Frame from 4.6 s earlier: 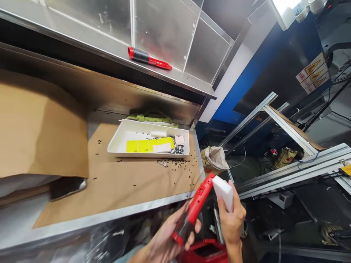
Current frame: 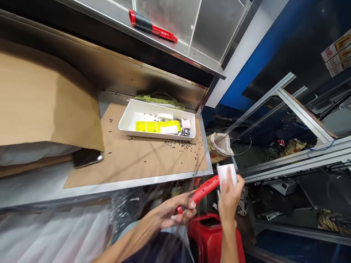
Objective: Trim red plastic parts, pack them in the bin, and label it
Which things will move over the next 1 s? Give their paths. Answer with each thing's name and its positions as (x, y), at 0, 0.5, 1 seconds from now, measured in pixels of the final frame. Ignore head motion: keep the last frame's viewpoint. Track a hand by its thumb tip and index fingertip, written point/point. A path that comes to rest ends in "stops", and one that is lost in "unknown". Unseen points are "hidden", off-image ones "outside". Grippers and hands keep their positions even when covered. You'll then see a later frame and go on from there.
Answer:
red plastic housing with black grip: (200, 193) (189, 202) outside
white sponge block: (227, 175) (212, 193) outside
left hand: (195, 210)/(201, 200) (178, 210)/(197, 190) outside/(153, 259)
right hand: (218, 189)/(220, 174) (214, 200)/(215, 183) outside

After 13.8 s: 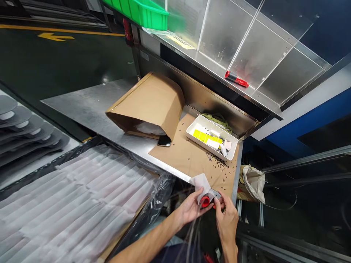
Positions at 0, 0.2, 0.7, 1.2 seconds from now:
white translucent sleeve bag: (202, 186) (202, 190) (169, 200) (136, 188)
left hand: (205, 189)/(207, 192) (202, 188)/(207, 195) (170, 204)/(171, 201) (123, 177)/(122, 179)
right hand: (217, 197)/(217, 192) (214, 197)/(210, 198) (176, 209)/(176, 204) (152, 199)/(152, 194)

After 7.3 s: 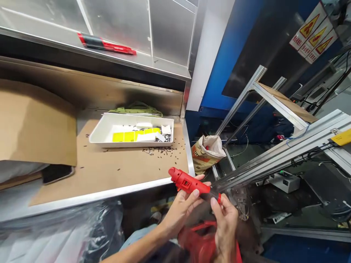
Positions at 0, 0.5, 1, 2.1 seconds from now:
red plastic housing with black grip: (193, 184) (183, 174) (184, 176) (174, 174)
left hand: (199, 189)/(202, 173) (186, 175)/(194, 167) (188, 178)/(195, 172) (174, 170)/(183, 170)
right hand: (211, 199)/(209, 207) (199, 186)/(199, 190) (201, 184)/(199, 190) (175, 191)/(181, 187)

